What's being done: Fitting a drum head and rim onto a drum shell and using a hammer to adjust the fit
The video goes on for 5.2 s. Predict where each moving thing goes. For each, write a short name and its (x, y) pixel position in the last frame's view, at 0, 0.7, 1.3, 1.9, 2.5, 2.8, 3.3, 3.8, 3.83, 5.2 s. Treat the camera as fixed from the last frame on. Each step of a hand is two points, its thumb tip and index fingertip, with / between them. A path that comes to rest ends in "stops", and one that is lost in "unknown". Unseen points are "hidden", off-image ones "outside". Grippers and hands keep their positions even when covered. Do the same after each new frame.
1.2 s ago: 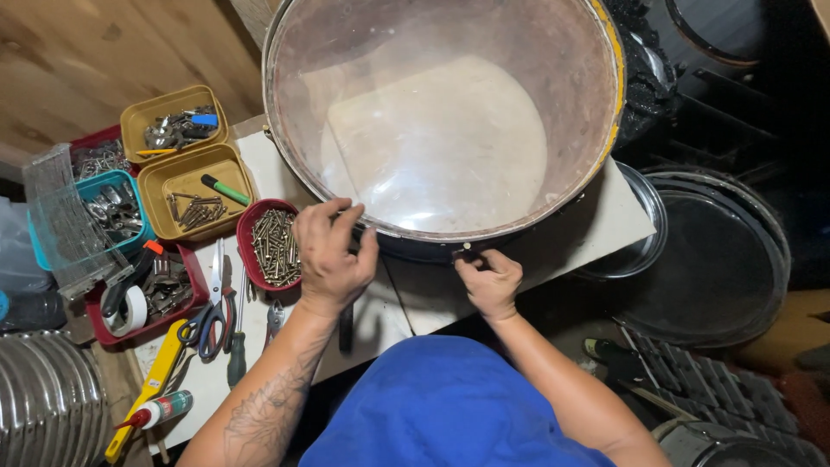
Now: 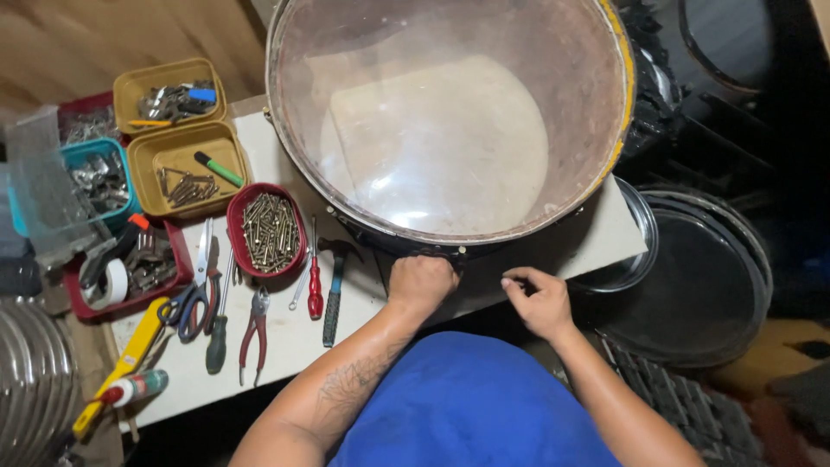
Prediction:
left hand: (448, 269)/(440, 279) (460, 267)/(446, 273) (456, 270)/(437, 277) (421, 251)/(415, 233) (409, 241)/(409, 232) stops
right hand: (508, 281)/(506, 276) (495, 282)/(493, 277) (496, 273)/(498, 270) (460, 265)/(467, 263) (457, 257)/(463, 262) stops

